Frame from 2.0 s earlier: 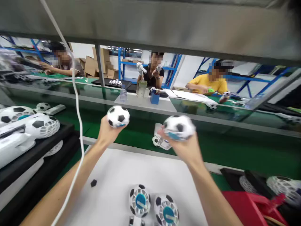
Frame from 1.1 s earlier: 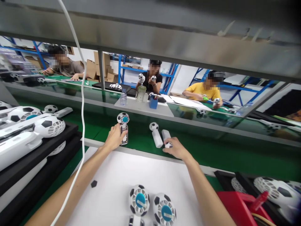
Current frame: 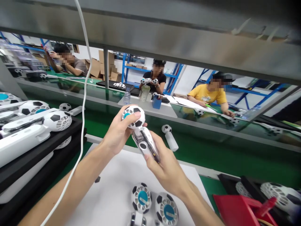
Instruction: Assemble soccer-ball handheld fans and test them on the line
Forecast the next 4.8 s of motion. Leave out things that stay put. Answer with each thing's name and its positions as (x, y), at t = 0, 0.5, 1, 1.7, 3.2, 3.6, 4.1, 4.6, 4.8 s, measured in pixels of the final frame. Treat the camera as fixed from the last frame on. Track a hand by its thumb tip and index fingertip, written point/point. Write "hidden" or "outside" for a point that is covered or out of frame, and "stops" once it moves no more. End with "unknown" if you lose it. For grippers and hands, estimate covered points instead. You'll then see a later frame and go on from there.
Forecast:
soccer-ball handheld fan: (142, 134) (147, 138) (149, 136) (155, 131) (160, 130) (163, 129) (210, 154) (174, 140) (168, 137)
soccer-ball handheld fan: hidden hidden (85, 115) (85, 115) (85, 115) (85, 115) (85, 115) (112, 121) (121, 126)
left hand: (142, 114)/(138, 109) (139, 112)/(139, 104) (120, 108)/(121, 108) (139, 115)/(141, 116) (159, 140)/(160, 120) (162, 140)/(164, 123) (123, 122)/(124, 118) (116, 122)/(113, 120) (122, 120)/(120, 118)
right hand: (145, 154)/(144, 130) (149, 153)/(147, 134) (148, 149)/(147, 135) (153, 148)/(157, 125) (153, 149)/(171, 125) (150, 146)/(163, 122) (173, 136)/(177, 134) unknown

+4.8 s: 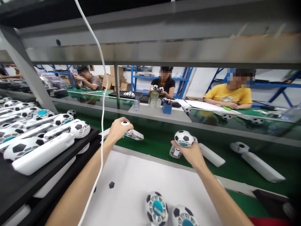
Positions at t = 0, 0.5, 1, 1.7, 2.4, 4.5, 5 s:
soccer-ball handheld fan: (181, 144) (176, 142) (277, 158) stops
soccer-ball handheld fan: (132, 131) (146, 140) (153, 143) hidden hidden hidden (202, 141)
soccer-ball handheld fan: (105, 132) (105, 132) (105, 132) (126, 130) (144, 111) hidden hidden
left hand: (132, 127)/(131, 125) (139, 122)/(141, 127) (141, 119)/(144, 128) (130, 129)/(129, 131) (148, 126)/(145, 106) (165, 144)/(164, 128) (146, 126)/(139, 128)
right hand: (173, 140)/(177, 140) (175, 141)/(174, 137) (159, 154)/(153, 141) (165, 148)/(162, 135) (172, 152)/(172, 128) unknown

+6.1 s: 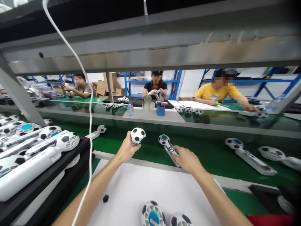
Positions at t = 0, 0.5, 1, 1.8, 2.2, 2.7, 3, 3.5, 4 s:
soccer-ball handheld fan: (170, 149) (175, 150) (188, 153) stops
soccer-ball handheld fan: (96, 132) (96, 132) (102, 135) (121, 143) (161, 149) hidden hidden (202, 174) (201, 175)
left hand: (140, 144)/(136, 136) (134, 146)/(132, 142) (108, 139)/(102, 133) (123, 144)/(121, 144) (152, 149)/(151, 142) (169, 163)/(163, 138) (170, 163)/(163, 138) (192, 193)/(180, 160) (191, 197)/(178, 155)
right hand: (175, 153)/(172, 151) (179, 156)/(178, 155) (185, 146)/(187, 142) (186, 143)/(183, 141) (163, 142)/(157, 149) (168, 147)/(163, 143) (169, 147)/(163, 139) (175, 146)/(187, 123) (174, 143)/(182, 131)

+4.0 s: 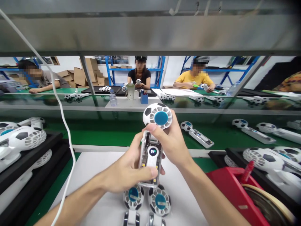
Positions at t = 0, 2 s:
soccer-ball handheld fan: (133, 207) outside
left hand: (160, 168)/(153, 135) outside/(152, 188)
right hand: (146, 124)/(155, 112) (157, 119)/(161, 121)

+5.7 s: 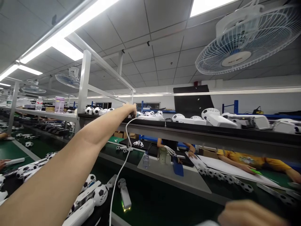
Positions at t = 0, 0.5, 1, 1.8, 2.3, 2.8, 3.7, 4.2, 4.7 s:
soccer-ball handheld fan: hidden (152, 98) (142, 112) hidden hidden hidden hidden hidden hidden
soccer-ball handheld fan with lit lights: (125, 195) (125, 195) (125, 195) (125, 195) (125, 195) (125, 195) (125, 195) (167, 215) (178, 216)
soccer-ball handheld fan: (111, 183) (111, 183) (111, 183) (111, 183) (111, 183) (111, 183) (111, 183) (111, 183) (162, 206)

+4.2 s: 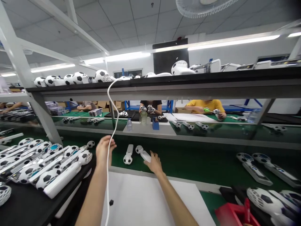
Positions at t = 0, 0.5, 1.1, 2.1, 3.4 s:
soccer-ball handheld fan with lit lights: (144, 155) (150, 154) (160, 152) (162, 146) (157, 150)
soccer-ball handheld fan: (128, 154) (133, 152) (142, 167) (140, 151) (139, 149)
left hand: (112, 138)/(112, 136) (137, 154)/(134, 150) (143, 170)/(142, 166) (140, 156)/(144, 148) (143, 160)/(142, 147)

